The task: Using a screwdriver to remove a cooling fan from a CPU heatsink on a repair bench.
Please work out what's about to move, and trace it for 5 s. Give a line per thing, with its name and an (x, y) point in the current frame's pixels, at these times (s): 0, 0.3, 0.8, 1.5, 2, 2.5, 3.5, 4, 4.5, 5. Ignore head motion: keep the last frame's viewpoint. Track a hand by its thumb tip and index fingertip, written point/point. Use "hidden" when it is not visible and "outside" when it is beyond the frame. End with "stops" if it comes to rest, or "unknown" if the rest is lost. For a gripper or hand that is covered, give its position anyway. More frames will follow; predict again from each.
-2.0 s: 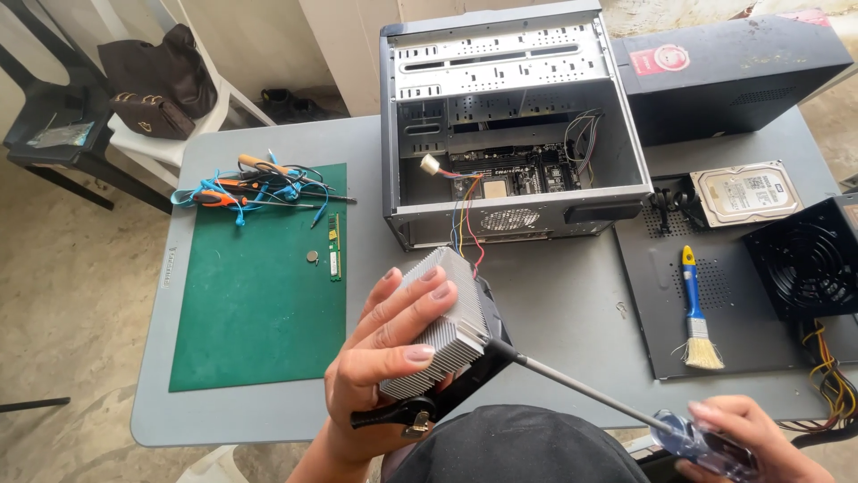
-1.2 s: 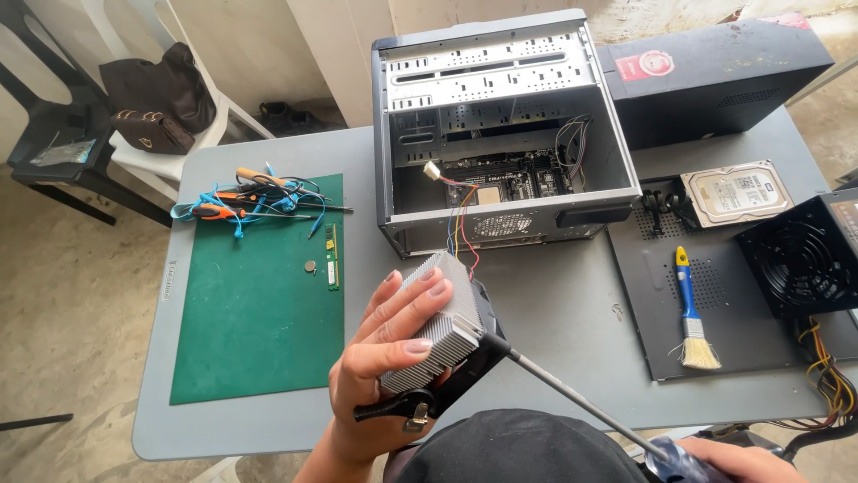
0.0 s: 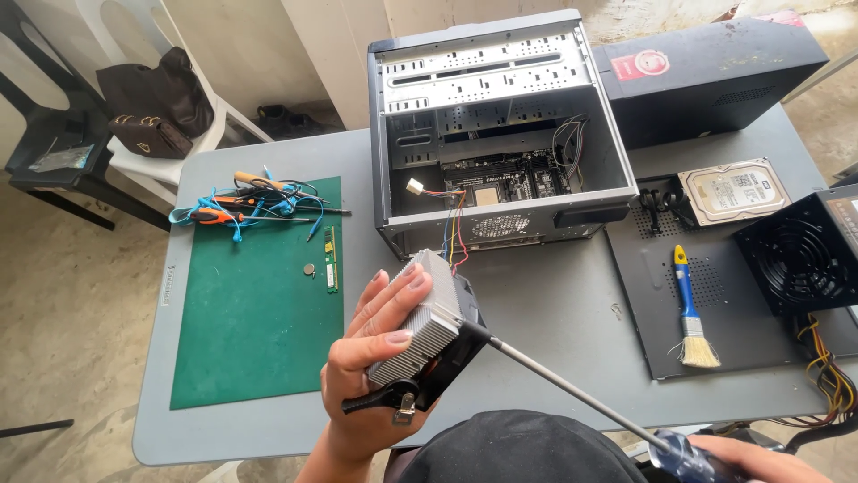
long screwdriver with dark handle: (643, 435) (632, 430) (633, 430) (627, 433) (620, 414) (609, 419) (606, 409) stops
metal retention clip with black lever: (401, 398) (390, 395) (389, 402) (393, 396) (393, 389) (396, 385) (405, 384) (406, 376) stops
left hand: (446, 362)/(401, 350) (437, 358)/(387, 345) (437, 368)/(387, 354) (436, 361)/(393, 348) (435, 356)/(393, 340) (435, 353)/(397, 339) (441, 356)/(409, 337) (442, 355)/(413, 331) stops
right hand: outside/(678, 438) outside/(673, 421) outside/(668, 434) outside/(652, 435) (680, 470)/(661, 421) (656, 477)/(673, 437) (639, 467)/(636, 413) (662, 471)/(647, 418) (679, 464)/(656, 418) (666, 466)/(650, 420)

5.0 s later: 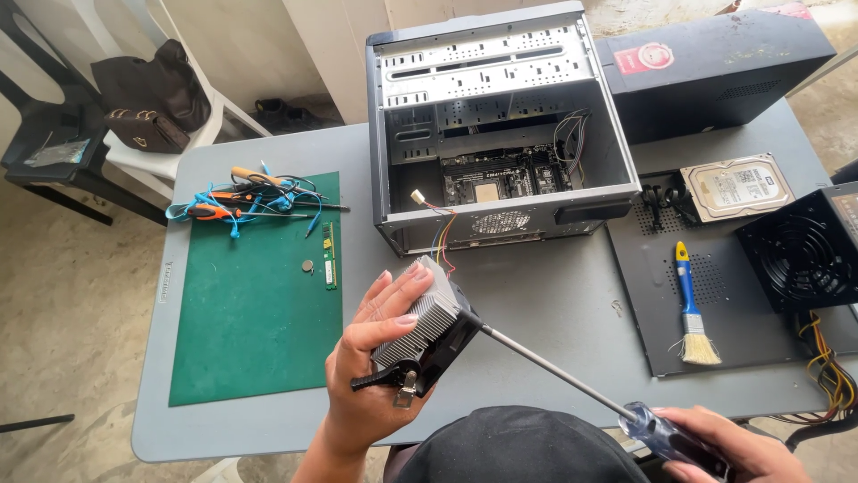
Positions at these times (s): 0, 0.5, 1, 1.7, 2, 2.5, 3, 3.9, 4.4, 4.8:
finned aluminum heatsink: (420, 315) (416, 316) (409, 318) (414, 318) (413, 318) (419, 316) (398, 279) (478, 351) (486, 343) (443, 340)
small black cooling fan: (450, 341) (446, 340) (439, 343) (444, 341) (444, 343) (449, 341) (423, 306) (501, 346) (512, 359) (560, 308)
long screwdriver with dark handle: (611, 405) (606, 413) (597, 416) (607, 410) (600, 415) (599, 418) (580, 359) (552, 358) stops
metal retention clip with black lever: (405, 377) (400, 377) (395, 380) (399, 382) (397, 383) (401, 377) (369, 293) (475, 315) (490, 314) (495, 287)
left hand: (445, 352)/(410, 330) (440, 355)/(407, 331) (435, 358)/(399, 332) (438, 355)/(404, 335) (440, 354)/(407, 336) (442, 352)/(412, 332) (426, 314)/(393, 272) (463, 318)/(486, 331) (467, 309)/(490, 317) (426, 299)/(456, 312)
right hand: (668, 467)/(652, 420) (672, 465)/(638, 428) (671, 467)/(630, 424) (658, 472)/(669, 443) (658, 462)/(624, 434) (652, 472)/(624, 442) (613, 409)/(616, 385) (494, 369)/(511, 319) (510, 382)/(499, 335) (551, 323)/(552, 278)

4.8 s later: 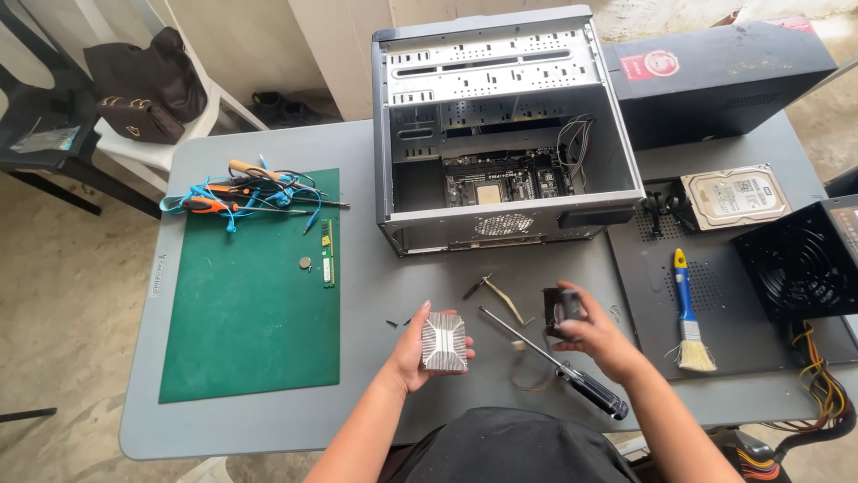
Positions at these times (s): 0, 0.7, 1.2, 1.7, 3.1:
finned aluminum heatsink: (444, 342) (462, 357) (468, 361) (468, 363) (474, 298)
small black cooling fan: (563, 313) (578, 332) (597, 314) (588, 313) (579, 316)
left hand: (428, 300)/(457, 314) (451, 341)/(444, 329) (454, 348)/(448, 335) (440, 360)/(448, 350) (469, 334)/(463, 298)
right hand: (554, 327)/(555, 282) (593, 332)/(571, 313) (613, 308)/(616, 289) (543, 321)/(543, 321) (574, 340)/(564, 312)

